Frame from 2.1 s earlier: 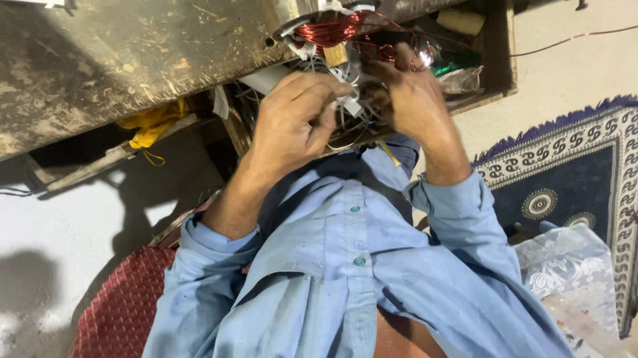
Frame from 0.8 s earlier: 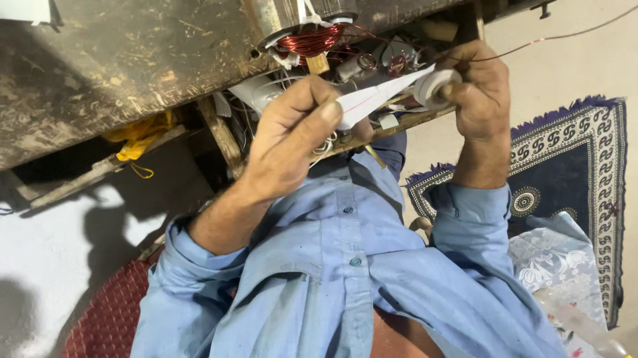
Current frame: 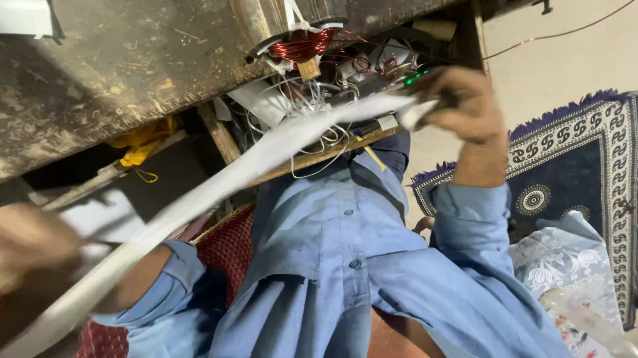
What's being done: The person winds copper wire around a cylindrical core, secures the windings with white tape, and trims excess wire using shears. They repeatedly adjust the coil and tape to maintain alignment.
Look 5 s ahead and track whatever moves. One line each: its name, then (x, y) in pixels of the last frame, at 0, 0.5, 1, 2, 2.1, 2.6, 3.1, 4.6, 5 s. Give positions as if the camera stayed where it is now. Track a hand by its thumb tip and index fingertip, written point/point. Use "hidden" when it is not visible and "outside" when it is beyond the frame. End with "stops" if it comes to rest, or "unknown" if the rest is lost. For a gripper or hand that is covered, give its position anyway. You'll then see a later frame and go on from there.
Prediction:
roll of white cloth tape: (419, 112) (354, 107) stops
strip of white cloth tape: (239, 171) (271, 150) (317, 120) (332, 157) (331, 151) (324, 115) (304, 104) (303, 47) (295, 41)
left hand: (93, 314)/(87, 311) (302, 196)/(316, 175) (284, 148)/(278, 134) (309, 172)/(306, 158) (309, 172)/(296, 153) (292, 130)/(282, 111) (298, 136)/(289, 70) (295, 69)/(317, 50) (295, 53)/(324, 47)
right hand: (431, 117)/(425, 97) (314, 199)/(306, 128) (332, 171)/(346, 97) (327, 170)/(318, 120) (327, 165)/(321, 130) (327, 139)/(309, 117) (308, 110)/(310, 84) (327, 11)/outside (315, 21)/(271, 1)

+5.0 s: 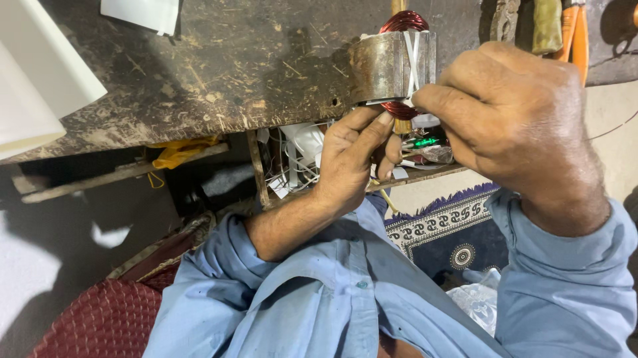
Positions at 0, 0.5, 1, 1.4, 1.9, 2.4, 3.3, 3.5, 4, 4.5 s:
strip of white cloth tape: (425, 120) (425, 123) (422, 121) (416, 119) (412, 136) (452, 119) (405, 94) (401, 96) stops
left hand: (385, 118)/(405, 119) (379, 133)/(380, 128) (380, 131)/(391, 114) (388, 132)/(388, 124) (406, 143)/(408, 129) (377, 141)/(378, 131) (385, 131)/(397, 128) (387, 130)/(393, 135) (385, 126)/(397, 124) (385, 124)/(397, 126)
right hand: (440, 111)/(423, 93) (433, 105)/(426, 85) (427, 104)/(416, 85) (422, 99)/(428, 87) (427, 139)/(429, 119) (470, 133)/(483, 114) (420, 109)/(423, 88) (419, 111)/(417, 94) (425, 111)/(417, 88) (425, 118)/(414, 89)

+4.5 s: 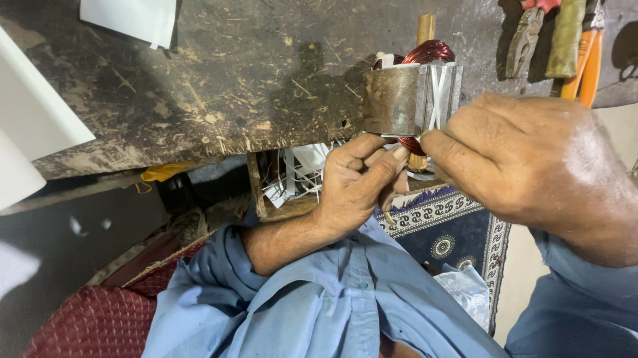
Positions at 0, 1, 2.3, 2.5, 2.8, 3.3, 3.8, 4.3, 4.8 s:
strip of white cloth tape: (421, 140) (415, 138) (402, 174) (450, 218) (445, 195) (411, 171) (413, 222) (396, 237) (422, 241)
wooden drawer full of scraps: (367, 173) (367, 173) (367, 173) (367, 173) (372, 166) (367, 155) (370, 153) (372, 147) (374, 147)
left hand: (397, 155)/(408, 154) (388, 144)/(396, 144) (325, 196)/(330, 181) (326, 209)/(327, 199) (340, 201)/(325, 191) (353, 205)/(325, 192) (324, 207)/(325, 202) (328, 204)/(323, 196) (323, 208)/(328, 200)
right hand: (444, 161)/(437, 133) (427, 151)/(438, 138) unknown

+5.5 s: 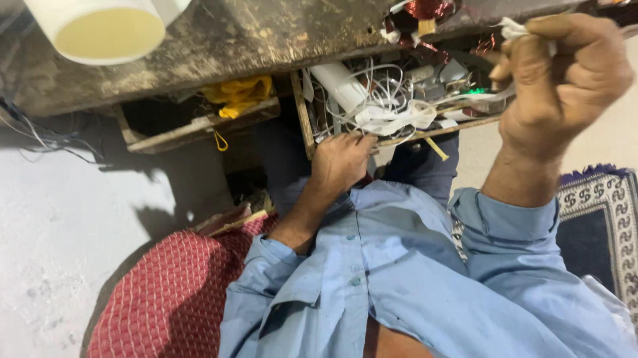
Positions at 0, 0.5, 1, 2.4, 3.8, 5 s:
strip of white cloth tape: (439, 107) (449, 125) (399, 133) (376, 167) (376, 167) (399, 104)
wooden drawer full of scraps: (409, 92) (413, 107) (419, 100) stops
left hand: (370, 150)/(371, 138) (365, 166)/(367, 161) (395, 176)/(386, 138) (347, 128)/(348, 112) (360, 159)/(354, 134) (420, 32)/(432, 1)
right hand: (533, 31)/(537, 35) (527, 104)/(533, 100) (400, 162)/(400, 149) (362, 149)/(359, 139) (348, 104)/(352, 95) (461, 34)/(460, 33)

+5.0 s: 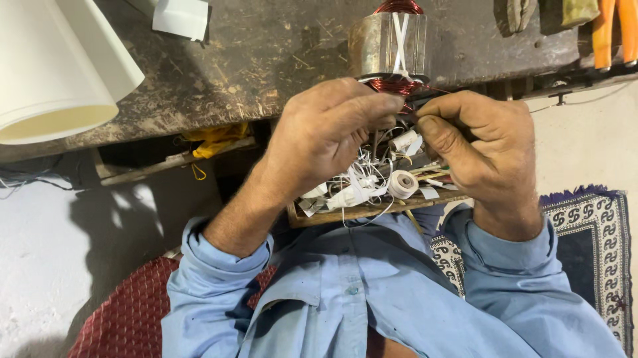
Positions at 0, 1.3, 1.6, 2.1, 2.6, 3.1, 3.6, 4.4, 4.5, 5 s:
strip of white cloth tape: (357, 184) (348, 176) (342, 181) (334, 186) (305, 99) (320, 102) (339, 137) (392, 76) (391, 75) (356, 91)
short piece of copper wire: (409, 114) (434, 82) (429, 81) (424, 79) (406, 79) (447, 55) (440, 78) (427, 72) (426, 73) (417, 79)
left hand: (379, 118)/(388, 95) (374, 78)/(389, 25) (377, 78)/(387, 20) (357, 81)/(391, 36) (370, 101)/(384, 101) (371, 110)/(379, 107) (312, 124)/(334, 124) (370, 96)/(381, 80) (369, 97)/(381, 82) (380, 125)/(375, 107)
right hand: (422, 121)/(422, 117) (462, 83)/(457, 80) (454, 79)/(450, 80) (443, 74)/(439, 76) (419, 77)/(423, 75) (478, 62)/(474, 59) (482, 80)/(478, 80) (455, 72)/(450, 73) (454, 73)/(449, 73) (434, 81)/(439, 77)

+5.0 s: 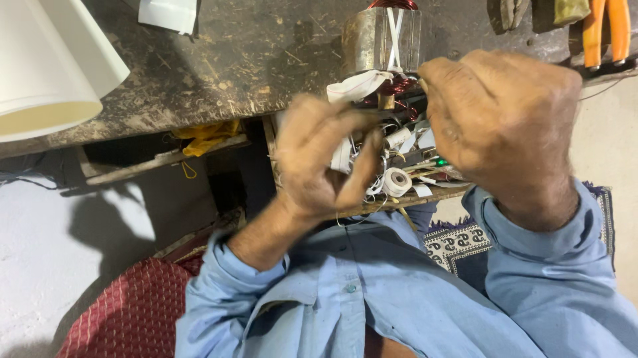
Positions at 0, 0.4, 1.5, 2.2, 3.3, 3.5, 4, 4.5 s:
strip of white cloth tape: (351, 87) (349, 88) (350, 93) (359, 118) (367, 108) (366, 107) (367, 125) (352, 122)
metal stator core with copper windings: (383, 42) (383, 42) (383, 42) (383, 42) (402, 42) (404, 40) (407, 64) (377, 73)
left hand: (375, 122)/(371, 104) (368, 110)/(380, 94) (355, 151)/(352, 151) (359, 91)/(362, 95) outside/(391, 24) outside/(396, 12) (386, 78)/(370, 94) (357, 94)/(350, 75)
right hand: (430, 77)/(435, 73) (413, 71)/(425, 76) (388, 145)/(373, 122) (351, 137)/(354, 125) (358, 141)/(364, 129) (358, 139)/(367, 130) (336, 159)/(344, 151) (356, 169)/(333, 155)

